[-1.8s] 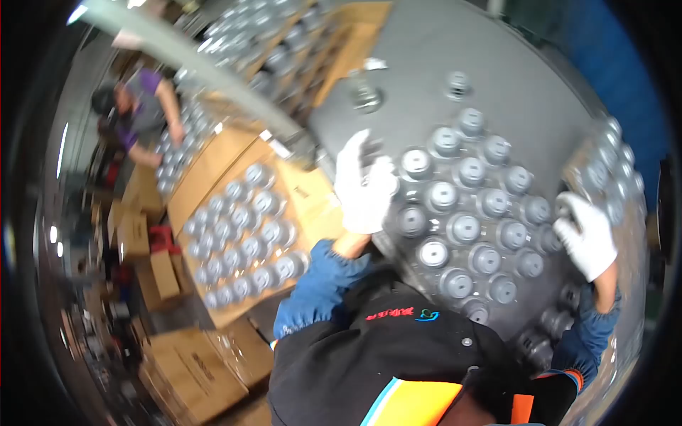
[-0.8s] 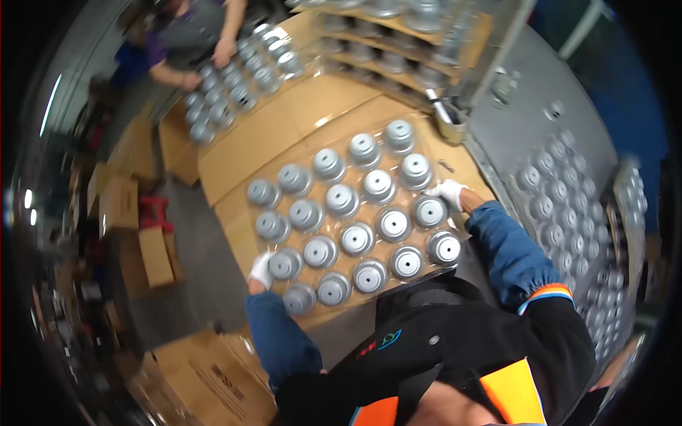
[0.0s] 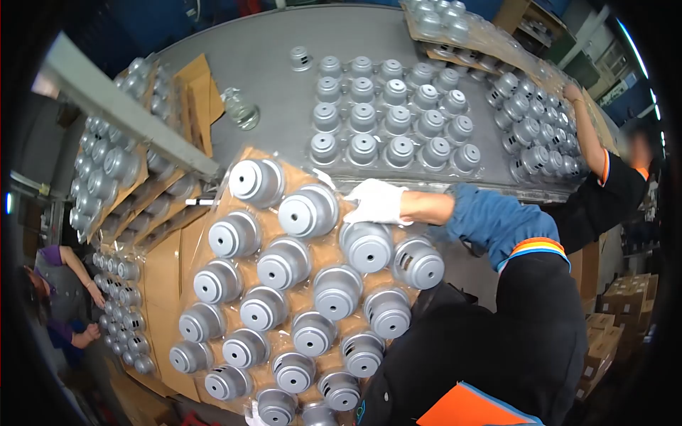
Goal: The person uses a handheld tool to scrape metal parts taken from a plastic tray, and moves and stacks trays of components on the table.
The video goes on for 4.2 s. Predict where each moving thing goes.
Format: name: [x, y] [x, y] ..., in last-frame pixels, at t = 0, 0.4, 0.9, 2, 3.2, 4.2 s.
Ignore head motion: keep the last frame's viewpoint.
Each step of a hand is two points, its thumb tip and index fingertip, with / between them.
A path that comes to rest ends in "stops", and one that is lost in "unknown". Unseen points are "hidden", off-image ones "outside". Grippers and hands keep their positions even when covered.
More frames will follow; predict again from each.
full plastic tray of metal cups: [298, 293] [371, 203] [397, 121] [395, 171] stops
partly filled plastic tray of metal cups: [477, 37] [477, 37] [477, 37] [468, 34] [433, 58] [392, 85]
left hand: [250, 389]/[246, 384] [275, 308]/[270, 303] [308, 109]/[307, 109] [408, 17]/[406, 24] [351, 53]/[342, 44] [169, 208]/[175, 207]
right hand: [346, 222]/[357, 211] [473, 148]/[474, 151] [488, 113]/[486, 118] [520, 46]/[526, 52] [532, 94]/[529, 86] [450, 104]/[441, 88]

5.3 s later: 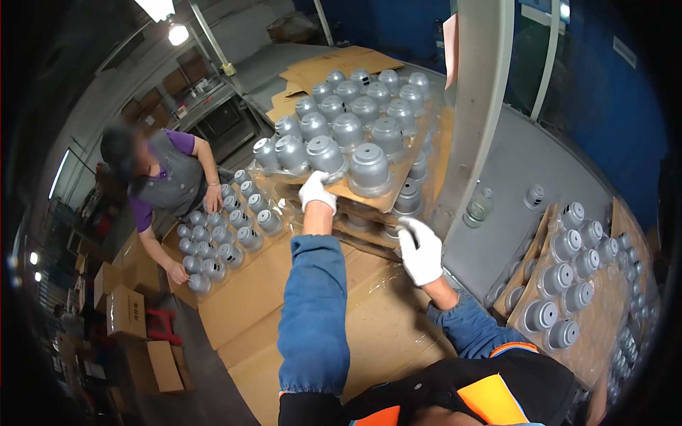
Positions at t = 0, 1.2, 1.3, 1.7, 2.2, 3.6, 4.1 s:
full plastic tray of metal cups: [346, 128] [327, 188] [326, 189] [326, 195] [313, 198] [336, 348] [339, 353]
left hand: [326, 172]/[324, 173] [267, 259]/[266, 248] [262, 253]/[264, 242] [256, 247]/[260, 237] [241, 272]/[237, 256] [267, 400]/[263, 387] [250, 318]/[241, 306]
right hand: [402, 233]/[403, 220] [390, 98]/[396, 103] [388, 97]/[394, 101] [394, 101]/[400, 101] [375, 101]/[376, 96] [389, 318]/[404, 312] [386, 321]/[397, 314]

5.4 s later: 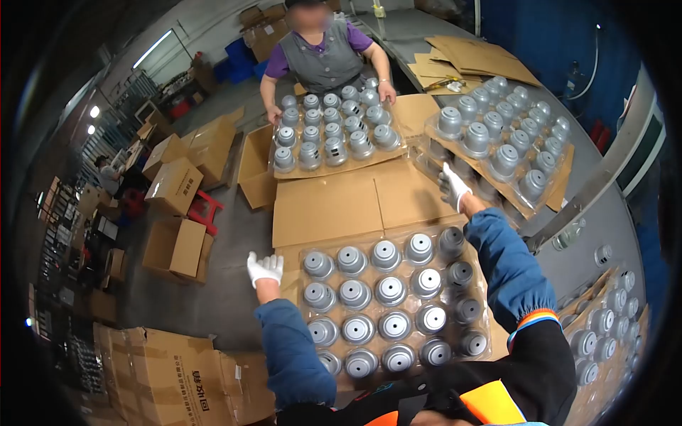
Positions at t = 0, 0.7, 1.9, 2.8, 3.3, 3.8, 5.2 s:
full plastic tray of metal cups: [332, 130] [332, 130] [383, 302] stops
small metal scraping tool: [496, 295] [496, 295] [496, 295] [496, 295] [477, 341] [434, 409] [413, 409]
silver slotted metal cup: [283, 160] [283, 160] [295, 373] [302, 371] [309, 367] [283, 385] [378, 419]
silver slotted metal cup: [309, 155] [309, 155] [344, 368] stops
silver slotted metal cup: [335, 151] [335, 151] [389, 364] stops
left hand: [249, 251]/[261, 254] [229, 182]/[244, 190] [283, 340]/[293, 319] [262, 360]/[245, 351] [319, 380]/[296, 358] [299, 405]/[264, 386] outside/[370, 410]
right hand: [444, 162]/[438, 176] [439, 115]/[430, 132] [485, 283]/[485, 280] [494, 298]/[496, 296] [531, 332]/[534, 326] [445, 396]/[446, 385] [409, 404]/[413, 394]

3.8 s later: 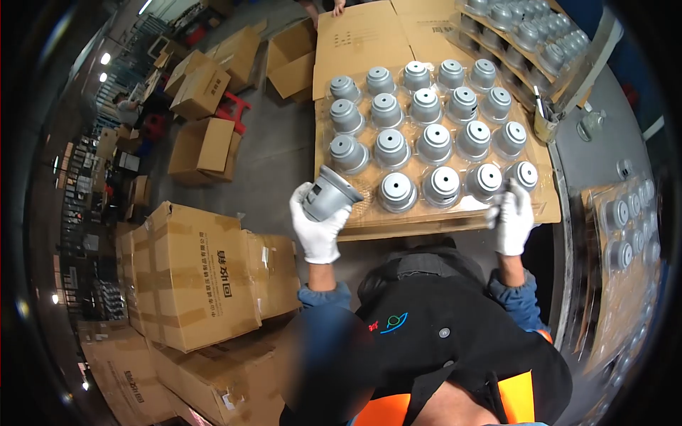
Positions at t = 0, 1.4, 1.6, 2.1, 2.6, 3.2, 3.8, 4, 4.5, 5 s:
small metal scraping tool: [503, 202] [487, 175] [507, 174] [529, 176] [553, 189] [521, 186] [497, 212] stops
silver slotted metal cup: [330, 195] [443, 228] [462, 227] [487, 225] [506, 233] [486, 236] [459, 238] [458, 236] [463, 232] [464, 228]
left hand: [350, 208]/[312, 186] [442, 257]/[437, 195] [460, 256]/[458, 191] [490, 255]/[486, 193] [502, 262]/[504, 198] [486, 264]/[483, 201] [456, 263]/[462, 205] [454, 261]/[461, 207] [456, 256]/[467, 204] [457, 253]/[476, 207]
right hand: [509, 194]/[507, 184] [479, 184]/[481, 174] [499, 183]/[500, 172] [521, 184]/[521, 174] [538, 199]/[542, 188] [513, 196]/[514, 185] [499, 225]/[500, 208] [499, 228]/[499, 208] [502, 228]/[498, 205] [494, 222]/[501, 221]

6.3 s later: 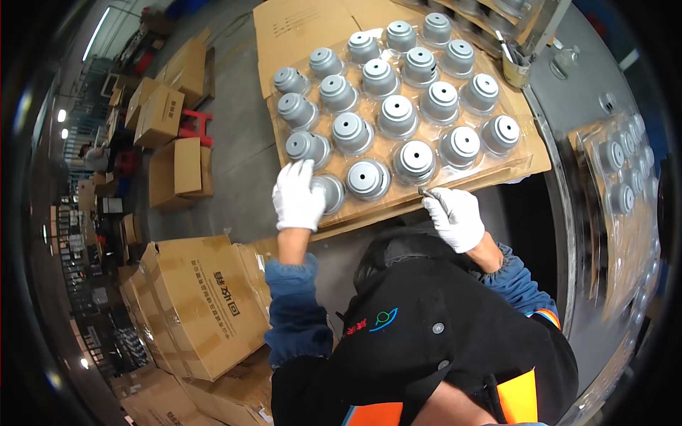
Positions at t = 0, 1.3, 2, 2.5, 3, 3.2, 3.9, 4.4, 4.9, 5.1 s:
small metal scraping tool: [426, 194] [509, 155] [501, 155] [484, 182] [484, 194] [486, 194] [491, 198] [480, 183] [484, 176] [483, 177]
silver slotted metal cup: [325, 195] [489, 208] [497, 214] [478, 221] [477, 216] [477, 214] [466, 208] [387, 176] stops
left hand: [322, 184]/[313, 162] [494, 248]/[453, 170] [485, 244]/[475, 170] [463, 248]/[463, 195] [455, 243]/[465, 191] [455, 242]/[467, 191] [444, 236]/[453, 186] [380, 168]/[372, 152] [376, 182]/[350, 158] [377, 179]/[355, 153]
right hand: [424, 202]/[428, 194] [509, 165]/[495, 163] [502, 168]/[491, 165] [490, 186]/[489, 167] [503, 204]/[498, 183] [508, 206]/[501, 183] [488, 181]/[492, 212] [487, 174]/[483, 200] [490, 173]/[485, 194] [490, 173]/[484, 194]

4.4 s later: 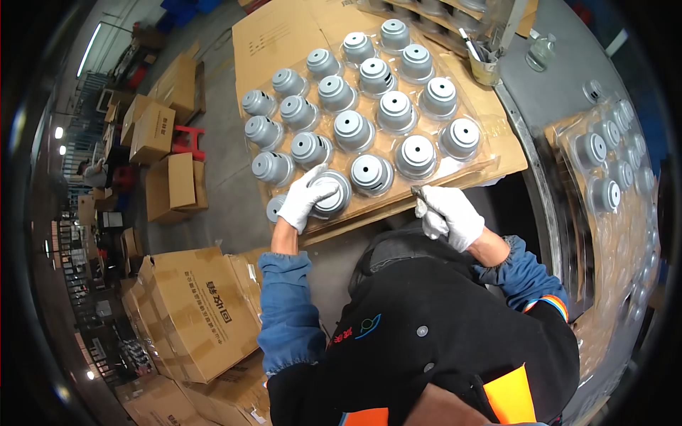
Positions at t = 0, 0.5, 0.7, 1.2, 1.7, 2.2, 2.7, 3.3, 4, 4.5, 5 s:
small metal scraping tool: [419, 195] [427, 187] [427, 187] [445, 168] [433, 154] [441, 155] [450, 172] [424, 198] [426, 204] [426, 191] [458, 160]
silver slotted metal cup: [371, 174] [371, 174] [371, 174] [366, 168] [404, 204] [421, 230] [408, 223] [406, 223] [392, 211] [417, 235] [365, 175]
left hand: [328, 185]/[326, 168] [327, 198]/[305, 176] [331, 194]/[311, 170] [374, 187]/[350, 154] [416, 235]/[376, 183] [418, 259]/[404, 201] [410, 253]/[395, 190] [402, 246]/[400, 191] [395, 240]/[410, 203] [417, 258]/[409, 202] [367, 195]/[359, 152]
right hand: [426, 186]/[423, 212] [434, 184]/[429, 205] [434, 184]/[428, 205] [442, 177]/[435, 184] [430, 165]/[421, 160] [441, 164]/[431, 167] [441, 178]/[440, 159] [447, 203]/[448, 190] [434, 195]/[433, 216] [421, 187]/[423, 178] [451, 159]/[456, 156]

